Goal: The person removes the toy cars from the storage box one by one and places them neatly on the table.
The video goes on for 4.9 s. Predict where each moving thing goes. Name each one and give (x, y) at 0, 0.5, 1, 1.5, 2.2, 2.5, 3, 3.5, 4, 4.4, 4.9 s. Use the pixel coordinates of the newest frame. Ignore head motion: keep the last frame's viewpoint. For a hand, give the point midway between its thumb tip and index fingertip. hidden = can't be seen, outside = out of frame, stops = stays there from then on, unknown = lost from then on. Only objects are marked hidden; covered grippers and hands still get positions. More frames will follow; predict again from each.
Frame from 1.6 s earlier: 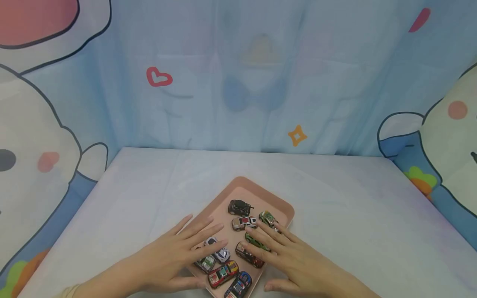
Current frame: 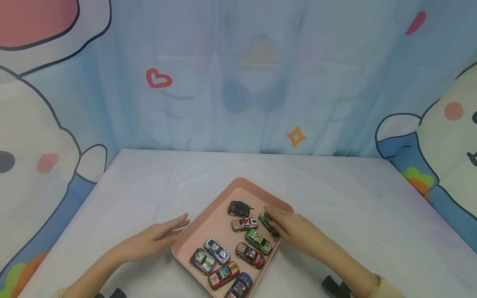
green and black toy car with orange markings: (268, 223) (266, 221) (265, 217) (281, 191) (297, 199) (296, 200) stops
right hand: (279, 213) (276, 220) (276, 213) (293, 190) (306, 194) (305, 196) (304, 199) (304, 197) (285, 198) (266, 234) (261, 234)

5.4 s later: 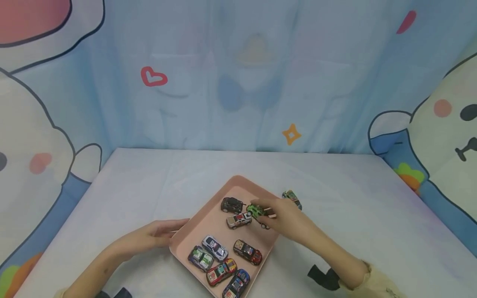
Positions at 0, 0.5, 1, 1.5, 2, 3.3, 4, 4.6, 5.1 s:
bright green toy car: (257, 214) (300, 181) (307, 194) (304, 196) stops
black and red toy car: (247, 252) (247, 252) (247, 252) (247, 252) (247, 252) (239, 249) (257, 226) (312, 186) (319, 193)
right hand: (268, 209) (310, 176) (317, 189) (313, 194) (312, 193) (251, 249) (261, 219) (317, 182) (327, 188)

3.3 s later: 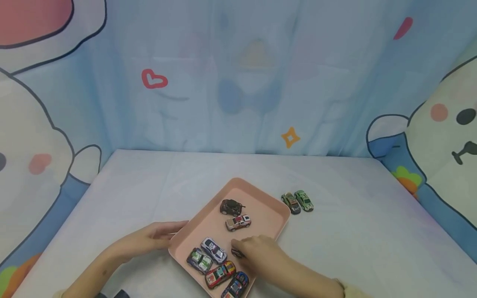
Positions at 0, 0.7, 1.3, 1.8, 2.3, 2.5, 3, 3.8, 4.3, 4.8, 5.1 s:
black and red toy car: (238, 251) (256, 228) (311, 189) (318, 195) stops
red and yellow toy car: (220, 275) (220, 275) (220, 275) (220, 275) (220, 275) (220, 275) (220, 275) (214, 281) (214, 278) (245, 236) (282, 213)
right hand: (250, 251) (260, 221) (316, 184) (325, 191) (325, 194) (325, 193) (284, 201) (229, 274) (228, 272) (258, 235) (294, 213)

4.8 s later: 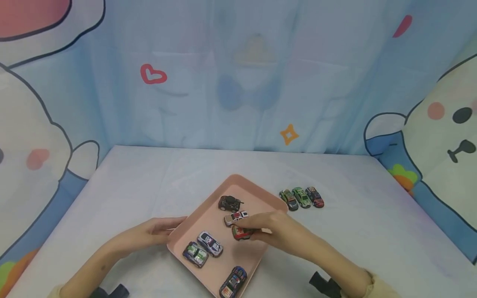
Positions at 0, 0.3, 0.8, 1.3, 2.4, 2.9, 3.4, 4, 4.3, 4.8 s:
red and yellow toy car: (244, 232) (281, 210) (301, 215) (297, 219) stops
dark blue toy car: (233, 282) (233, 282) (233, 282) (233, 282) (231, 284) (228, 287) (231, 257) (303, 205) (325, 212) (323, 220)
right hand: (256, 231) (292, 210) (309, 214) (304, 218) (246, 274) (241, 284) (248, 249) (315, 205) (333, 210) (332, 218)

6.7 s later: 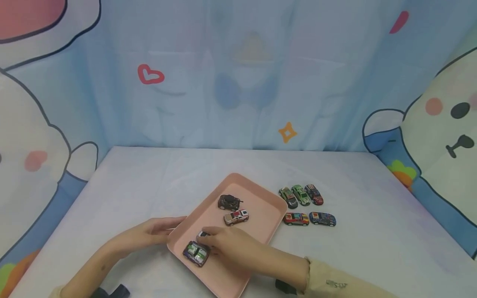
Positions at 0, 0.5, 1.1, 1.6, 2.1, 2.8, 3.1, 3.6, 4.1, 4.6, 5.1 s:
white and blue toy car: (203, 237) (208, 241) (210, 235) (266, 195) (303, 221) (297, 237) stops
silver and green toy car: (196, 253) (196, 253) (196, 253) (196, 253) (196, 253) (196, 253) (196, 253) (196, 253) (196, 253) (190, 247) (205, 238)
right hand: (218, 242) (223, 237) (224, 231) (280, 196) (313, 220) (308, 234) (308, 233) (265, 223) (216, 248) (204, 257) (201, 252)

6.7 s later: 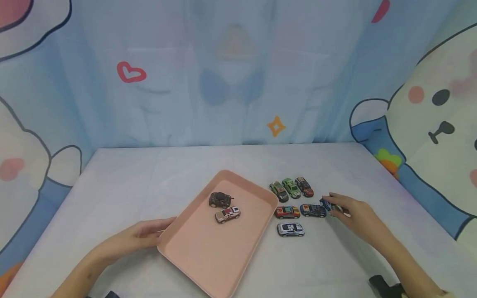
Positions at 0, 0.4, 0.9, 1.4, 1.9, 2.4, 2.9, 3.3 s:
silver and green toy car: (332, 207) (327, 223) (316, 231) stops
right hand: (337, 203) (329, 219) (319, 228) (319, 228) (287, 201) (241, 212) (238, 216) (235, 217)

